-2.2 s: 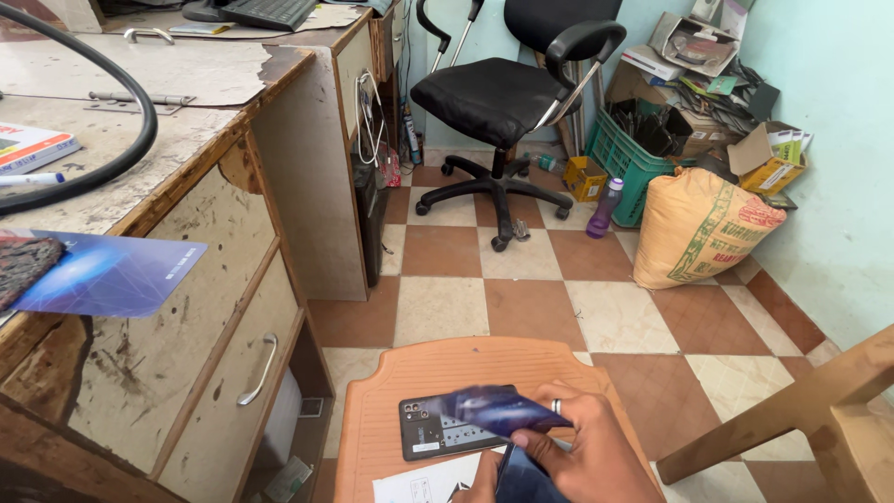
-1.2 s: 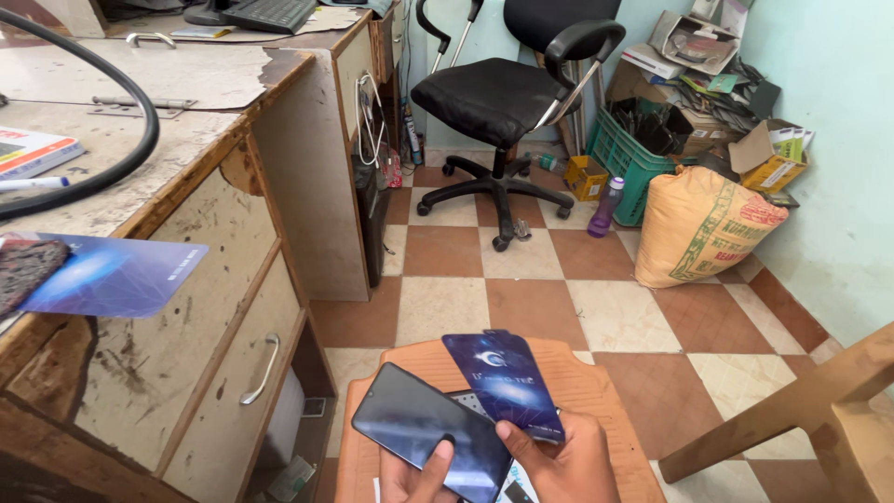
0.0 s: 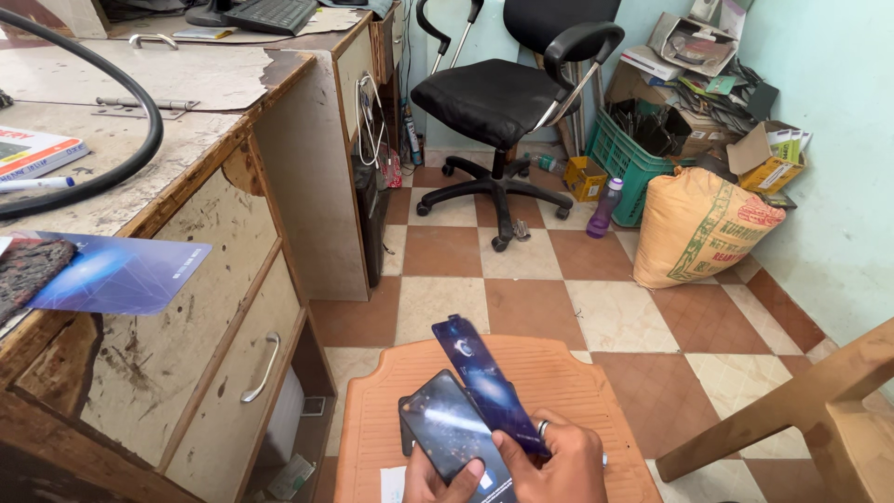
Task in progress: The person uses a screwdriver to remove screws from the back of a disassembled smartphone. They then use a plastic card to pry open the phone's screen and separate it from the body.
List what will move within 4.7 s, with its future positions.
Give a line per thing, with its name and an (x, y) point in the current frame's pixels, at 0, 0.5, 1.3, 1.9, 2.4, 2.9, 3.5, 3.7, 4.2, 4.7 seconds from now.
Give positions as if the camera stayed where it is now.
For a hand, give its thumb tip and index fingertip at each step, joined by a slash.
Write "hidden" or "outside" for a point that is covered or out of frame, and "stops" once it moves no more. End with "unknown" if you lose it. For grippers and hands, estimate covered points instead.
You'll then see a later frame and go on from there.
smartphone: (458, 442) (467, 446) (475, 449) (482, 453) (484, 452) (493, 461) (475, 454) (464, 451) (428, 454) (422, 458)
dark blue printed plastic card: (489, 388) (489, 381) (501, 361) (512, 353) (509, 355) (513, 351) (571, 356) (577, 385) (566, 391) (566, 391)
left hand: (475, 461)/(455, 415) (481, 469)/(462, 414) (493, 474)/(474, 412) (500, 485)/(481, 413) (500, 483)/(477, 410) (509, 499)/(483, 413) (489, 482)/(474, 419) (466, 457)/(464, 416) (405, 440)/(444, 401) (383, 434)/(443, 400)
right hand: (496, 433)/(506, 417) (501, 430)/(507, 411) (500, 417)/(513, 402) (503, 404)/(518, 389) (507, 407)/(515, 397) (510, 397)/(515, 407) (571, 408)/(588, 389) (593, 425)/(614, 387) (500, 465)/(505, 463) (462, 501)/(478, 502)

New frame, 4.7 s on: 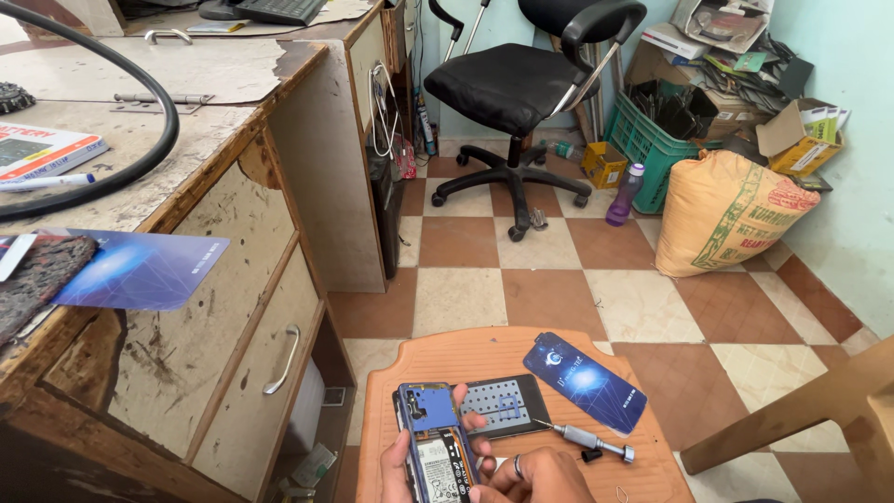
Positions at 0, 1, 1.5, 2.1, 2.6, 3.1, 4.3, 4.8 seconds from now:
smartphone: (437, 450) (439, 459) (469, 460) (507, 474) (504, 476) (503, 477) (461, 435) (465, 435)
blue phone back frame: (437, 447) (520, 408) (585, 401) (577, 400) stops
left hand: (398, 427)/(457, 392) (393, 426)/(461, 389) (423, 425)/(484, 392) (486, 442)/(501, 430) (490, 446)/(506, 438) (488, 444)/(504, 446) (431, 419)/(455, 390) (457, 425)/(461, 394)
right hand: (478, 493)/(495, 494) (556, 430)/(561, 441) (624, 406)/(635, 409) (517, 442)/(510, 414) (516, 435)/(514, 414) (508, 438)/(496, 420) (524, 452)/(535, 440) (526, 458)/(540, 460)

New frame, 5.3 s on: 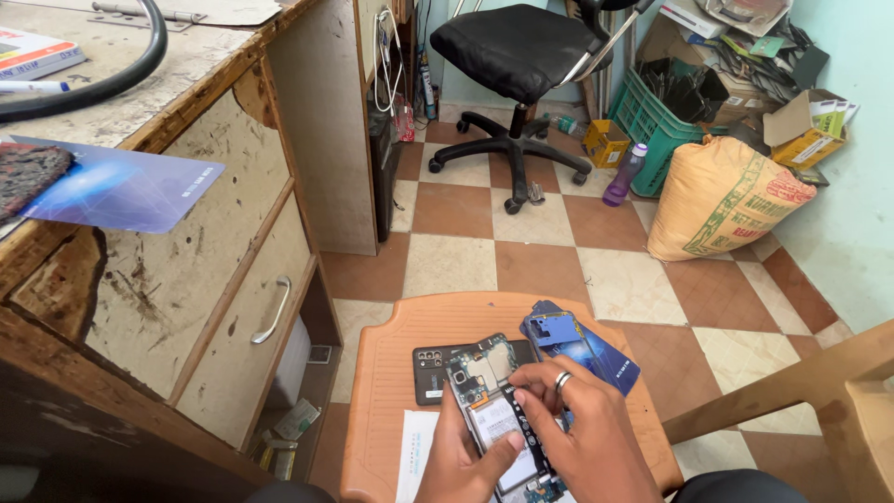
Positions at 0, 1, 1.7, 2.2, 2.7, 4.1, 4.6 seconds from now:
smartphone: (503, 419) (509, 430) (506, 425) (511, 426) (511, 427) (446, 400) (445, 399)
left hand: (514, 433)/(484, 365) (516, 446)/(495, 375) (524, 443)/(486, 366) (525, 441)/(489, 367) (527, 446)/(500, 374) (469, 402)/(423, 348) (470, 403)/(417, 347)
right hand: (524, 396)/(522, 381) (550, 401)/(546, 397) (531, 400)/(531, 383) (502, 415)/(501, 398) (501, 410)/(505, 395) (510, 429)/(517, 401) (496, 432)/(494, 417)

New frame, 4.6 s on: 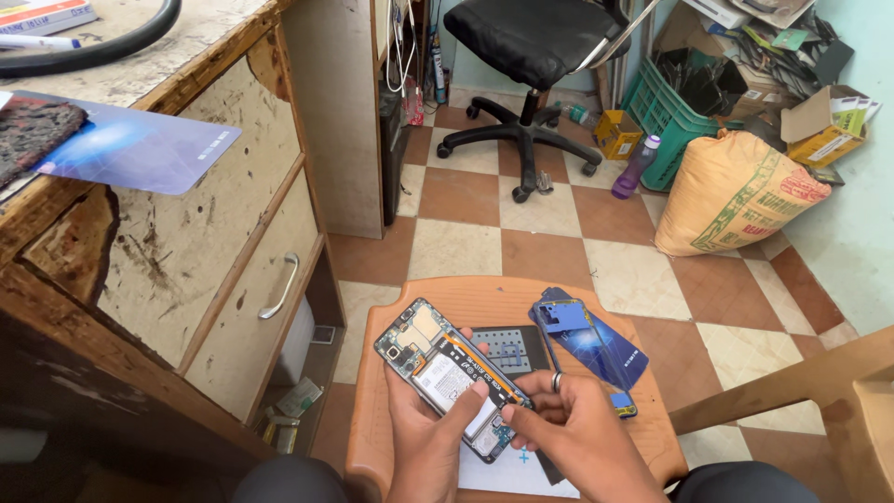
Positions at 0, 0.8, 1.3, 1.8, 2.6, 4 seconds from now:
smartphone: (454, 380) (469, 387) (463, 386) (457, 383) (454, 387) (484, 417)
left hand: (480, 385)/(428, 328) (450, 359)/(457, 328) (437, 358)/(448, 327) (435, 359)/(438, 326) (445, 358)/(449, 340) (487, 390)/(486, 361)
right hand: (505, 415)/(503, 401) (526, 437)/(515, 404) (528, 440)/(515, 425) (519, 421)/(507, 409) (508, 444)/(504, 425) (506, 397)/(500, 395)

